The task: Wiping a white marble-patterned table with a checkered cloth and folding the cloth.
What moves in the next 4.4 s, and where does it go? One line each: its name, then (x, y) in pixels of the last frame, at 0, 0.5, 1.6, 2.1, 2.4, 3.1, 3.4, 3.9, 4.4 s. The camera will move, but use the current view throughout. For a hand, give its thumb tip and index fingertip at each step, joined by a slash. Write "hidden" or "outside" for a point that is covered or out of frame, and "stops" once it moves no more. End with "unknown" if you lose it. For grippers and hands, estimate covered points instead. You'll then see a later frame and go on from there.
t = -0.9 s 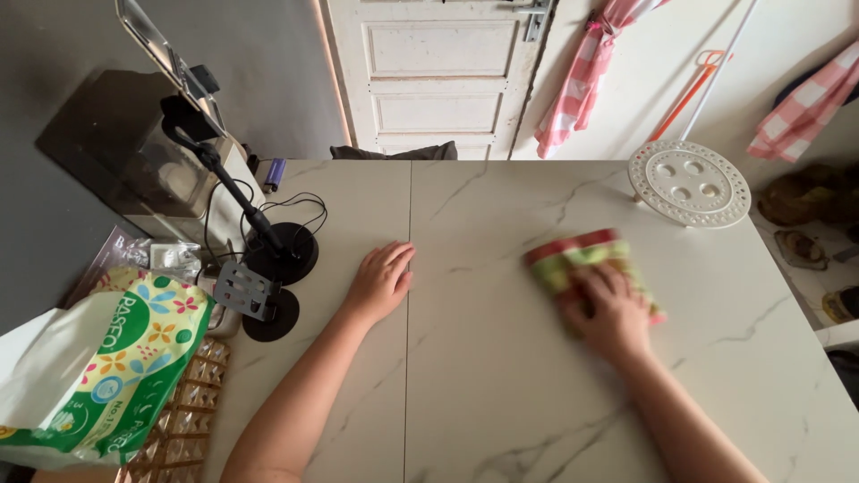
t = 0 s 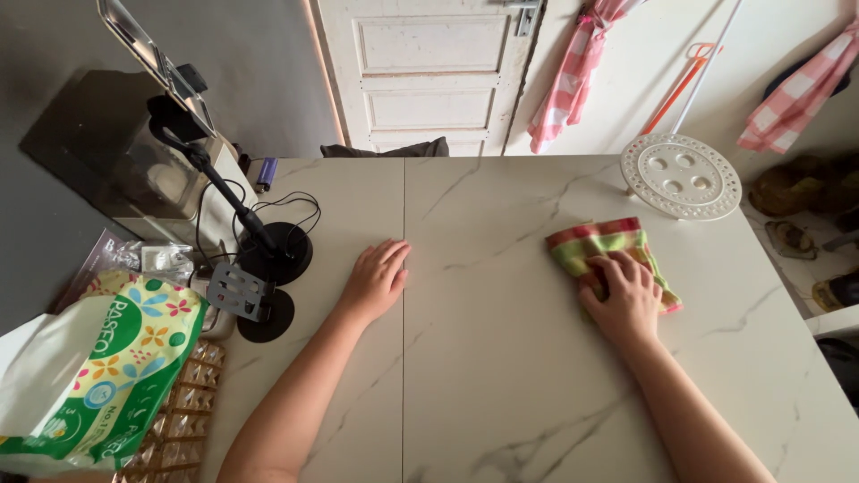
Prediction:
green and red checkered cloth: (611, 266) (480, 383) (519, 398) (418, 253) (531, 419) (511, 223) (504, 199) (414, 161) (480, 179)
left hand: (404, 272)/(407, 246) (484, 380)/(498, 318) (475, 445)/(525, 365) (425, 291)/(399, 229) (478, 467)/(541, 399) (507, 257)/(490, 197) (509, 228)/(485, 173) (449, 186)/(400, 149) (501, 207)/(462, 161)
right hand: (580, 294)/(593, 260) (542, 352)/(535, 344) (607, 279)/(597, 279) (601, 276)/(591, 279) (608, 278)/(598, 280) (605, 277)/(595, 277) (608, 279)/(600, 278) (598, 278)/(593, 274) (601, 274)/(597, 272)

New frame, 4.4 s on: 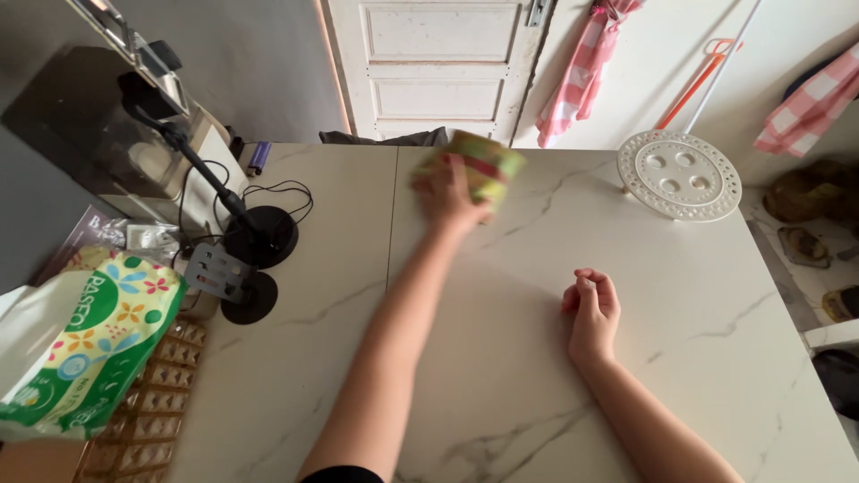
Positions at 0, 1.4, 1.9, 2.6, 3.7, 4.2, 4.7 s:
green and red checkered cloth: (470, 173) (268, 403) (454, 418) (797, 459) (788, 452) (529, 405) (680, 371)
left hand: (489, 203)/(452, 153) (288, 467)/(251, 380) (427, 479)/(444, 388) (455, 378)/(462, 328) stops
right hand: (582, 279)/(578, 276) (595, 283)/(592, 280) (581, 278)/(575, 271) (731, 439)/(847, 451) (717, 429)/(818, 436) (500, 450)/(536, 387) (632, 378)/(698, 350)

